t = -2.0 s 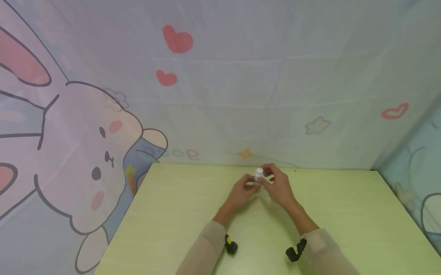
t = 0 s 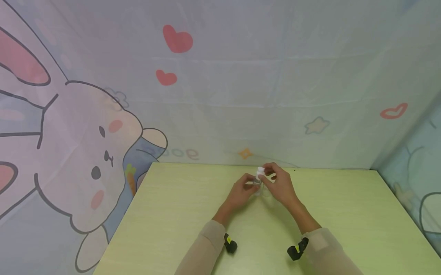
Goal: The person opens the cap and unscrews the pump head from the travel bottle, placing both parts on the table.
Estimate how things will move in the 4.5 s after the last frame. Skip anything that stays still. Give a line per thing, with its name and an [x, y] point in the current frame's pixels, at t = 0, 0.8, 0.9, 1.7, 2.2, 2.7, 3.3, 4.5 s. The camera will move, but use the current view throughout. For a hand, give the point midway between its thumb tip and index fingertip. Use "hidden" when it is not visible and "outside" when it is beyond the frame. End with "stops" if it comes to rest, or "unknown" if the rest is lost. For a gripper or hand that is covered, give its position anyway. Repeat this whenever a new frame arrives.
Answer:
white pump head: [260, 172] [262, 172] [263, 172] [265, 174] [267, 174] [268, 175] [269, 176] [274, 178]
right hand: [257, 169] [259, 169] [259, 169] [261, 170] [262, 171] [263, 171] [265, 172] [269, 174]

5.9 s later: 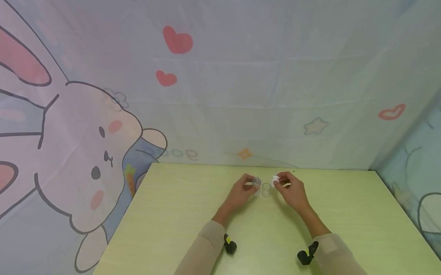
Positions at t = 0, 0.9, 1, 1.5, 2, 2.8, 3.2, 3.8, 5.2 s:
white pump head: [275, 180] [276, 182] [276, 183] [277, 185] [277, 186] [278, 188] stops
right hand: [270, 177] [272, 179] [272, 179] [272, 180] [273, 181] [273, 183] stops

